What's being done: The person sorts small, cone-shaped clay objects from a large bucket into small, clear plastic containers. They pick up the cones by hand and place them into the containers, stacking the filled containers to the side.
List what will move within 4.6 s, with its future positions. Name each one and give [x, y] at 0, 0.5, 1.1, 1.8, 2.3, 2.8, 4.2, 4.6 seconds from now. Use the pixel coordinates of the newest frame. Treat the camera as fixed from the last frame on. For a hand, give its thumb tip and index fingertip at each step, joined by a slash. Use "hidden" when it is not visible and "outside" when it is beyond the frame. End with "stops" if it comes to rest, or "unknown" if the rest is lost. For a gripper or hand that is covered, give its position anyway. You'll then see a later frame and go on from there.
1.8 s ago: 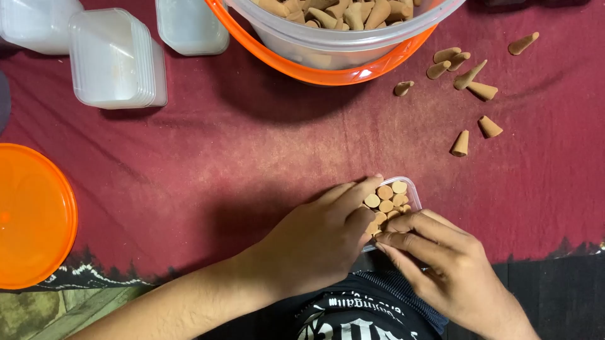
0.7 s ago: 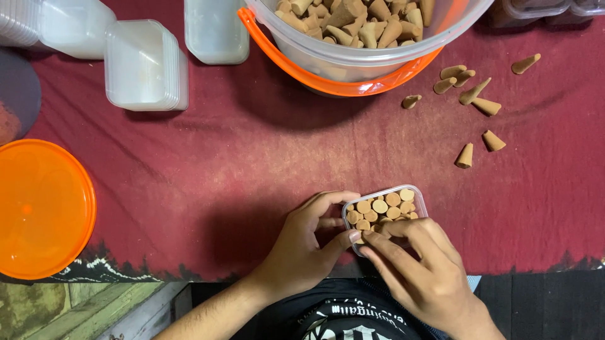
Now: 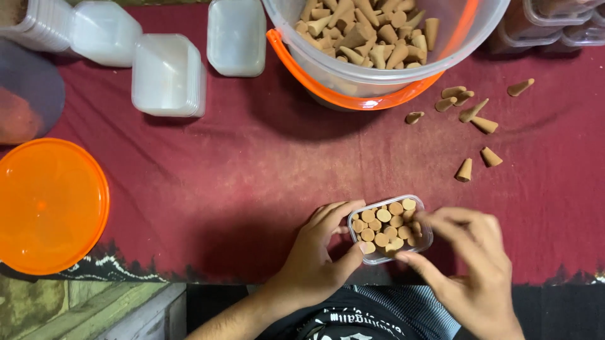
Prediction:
left hand: [363, 247]/[367, 204] [378, 244]/[371, 208] [370, 243]/[370, 202] [381, 244]/[363, 196] [377, 238]/[374, 208] [310, 256]/[299, 218] [218, 69]/[225, 70] [216, 72]/[233, 68]
right hand: [399, 256]/[422, 215] [377, 254]/[402, 196] [379, 245]/[402, 194] [405, 256]/[417, 219] [385, 256]/[399, 229] [381, 269]/[385, 258] [385, 264]/[399, 248] [393, 264]/[400, 256]

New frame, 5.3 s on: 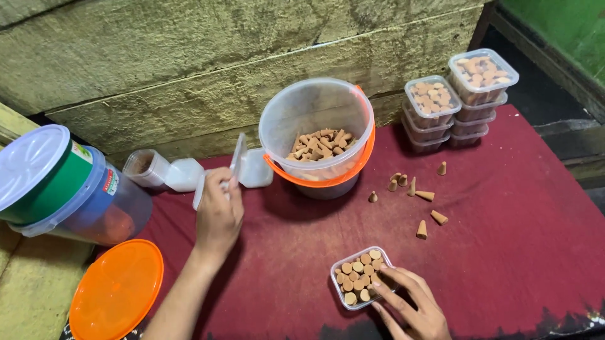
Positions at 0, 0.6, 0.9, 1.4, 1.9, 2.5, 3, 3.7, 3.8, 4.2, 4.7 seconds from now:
clear plastic container full of cones: [363, 278] [359, 281] [355, 282] [357, 283] [360, 282] [353, 281] [354, 281] [362, 282] [364, 280] [365, 283] [392, 242]
clear plastic lid: [236, 161] [329, 268] [353, 278] [357, 280] [360, 279] [353, 280] [354, 279] [362, 278] [364, 277] [365, 280] [393, 238]
left hand: [233, 181]/[230, 177] [295, 272]/[299, 271] [320, 270]/[322, 272] [329, 280]/[325, 256] [353, 300]/[340, 261] [339, 293]/[329, 260] [342, 297]/[332, 262] [364, 287]/[352, 251] [366, 284]/[357, 250] [367, 288]/[358, 251] [276, 210]/[267, 192]
right hand: [372, 302]/[374, 283] [372, 304]/[387, 273] [378, 303]/[379, 286] [375, 305]/[380, 295] [381, 299]/[383, 299] [374, 306]/[372, 268] [377, 298]/[370, 265] [377, 303]/[369, 266] [377, 304]/[372, 264] [372, 313]/[370, 271] [400, 277]/[421, 255]

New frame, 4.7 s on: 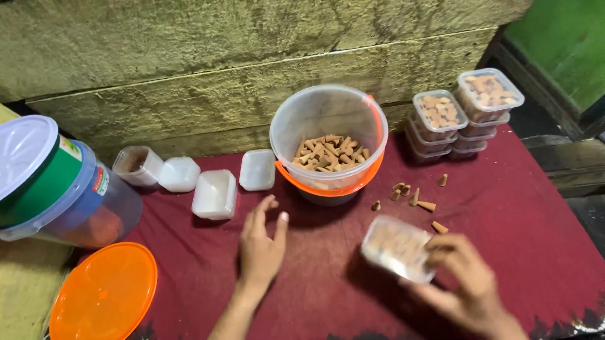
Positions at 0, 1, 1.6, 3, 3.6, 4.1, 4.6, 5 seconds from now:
clear plastic container full of cones: [400, 251] [438, 107] [435, 98] stops
clear plastic lid: [400, 246] [439, 98] [436, 89] [441, 91] stops
clear plastic container: [214, 194] [209, 192] [216, 190] [327, 238] [354, 251] [366, 261] stops
long thin clay cone: [415, 196] [415, 196] [415, 196] [415, 196] [414, 194] [403, 217] [386, 230] [398, 207]
left hand: [282, 216]/[272, 197] [248, 186]/[247, 180] [235, 193]/[205, 181] [334, 262]/[319, 224] [356, 274]/[351, 229] [357, 289]/[355, 234] stops
right hand: [407, 285]/[428, 265] [436, 124]/[448, 112] [427, 113]/[427, 97] [415, 173]/[409, 165] [414, 199]/[415, 197] [410, 220]/[406, 216] [392, 235]/[387, 224] [405, 215]/[394, 205]

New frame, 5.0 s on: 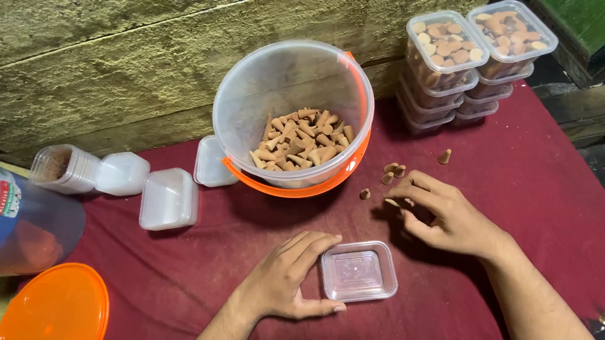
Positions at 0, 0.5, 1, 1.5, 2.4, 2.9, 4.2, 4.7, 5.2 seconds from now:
long thin clay cone: [391, 202] [393, 198] [376, 129] hidden hidden hidden hidden hidden hidden
brown clay cone: hidden hidden hidden hidden [322, 160] [370, 262] [374, 256] stops
tan clay cone: [427, 190] [427, 190] [427, 190] [427, 190] [427, 190] [427, 190] [421, 188] [392, 200] [364, 245]
left hand: [345, 308]/[338, 239] [339, 303]/[332, 237] [333, 303]/[331, 238] [332, 301]/[329, 241] [328, 295]/[321, 247] [332, 307]/[328, 245] [321, 287]/[321, 236] [322, 280]/[320, 233] [325, 281]/[318, 235]
right hand: [401, 212]/[387, 199] [401, 207]/[390, 188] [386, 134]/[397, 132] [338, 96]/[323, 101] [340, 151]/[334, 144] [385, 263]/[388, 262] [417, 192]/[414, 182] [401, 206]/[396, 194] [374, 260]/[369, 253]

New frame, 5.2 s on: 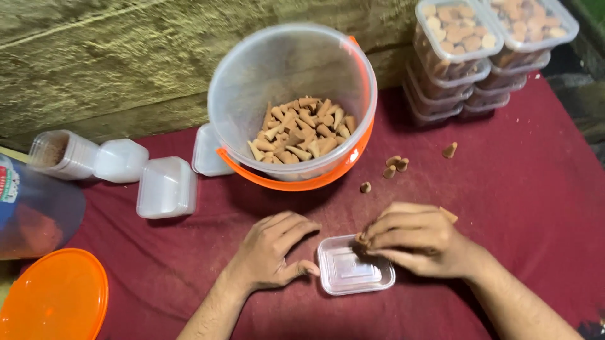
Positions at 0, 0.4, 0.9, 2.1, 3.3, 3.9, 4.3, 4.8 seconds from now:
tan clay cone: [362, 240] [357, 252] stops
tan clay cone: [393, 161] [393, 161] [393, 161] [392, 166] [329, 228] [320, 219] [339, 245] [334, 249]
tan clay cone: [389, 171] [389, 171] [389, 171] [387, 176] [374, 229] [313, 214] [349, 242] [348, 252]
left hand: [321, 275]/[317, 228] [325, 284]/[320, 233] [334, 297]/[327, 237] [320, 273]/[321, 228] [327, 239]/[323, 222] [309, 223]/[316, 208] [333, 260]/[333, 244] [331, 259]/[334, 246]
right hand: [372, 256]/[367, 247] [360, 266]/[356, 259] [361, 263]/[359, 251] [395, 183]/[389, 169] [368, 238]/[370, 217] [379, 210]/[380, 194] [361, 259]/[359, 238] [359, 259]/[359, 251]

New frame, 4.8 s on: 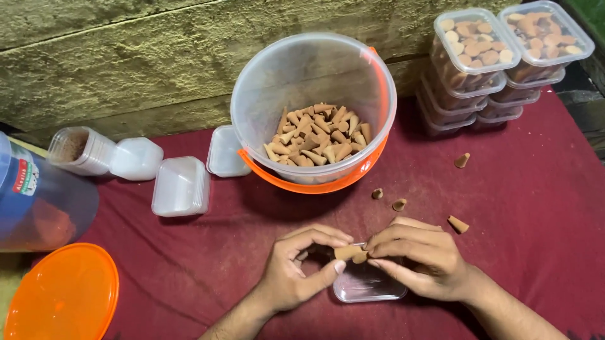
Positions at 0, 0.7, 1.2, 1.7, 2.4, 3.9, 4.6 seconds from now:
tan clay cone: [346, 252] [333, 249] [343, 248] [350, 256] stops
small brown clay cone: [399, 204] [399, 204] [399, 204] [399, 204] [399, 204] [478, 194] [435, 274]
left hand: [344, 262]/[347, 249] [335, 254]/[322, 249] [346, 257]/[338, 247] [351, 264]/[344, 252] [338, 248]/[338, 242] [333, 238]/[336, 231] [332, 235]/[335, 226]
right hand: [371, 263]/[372, 255] [363, 267]/[359, 263] [366, 262]/[359, 254] [365, 264]/[363, 252] [357, 274]/[350, 263] [484, 195]/[472, 192] [434, 271]/[428, 261]

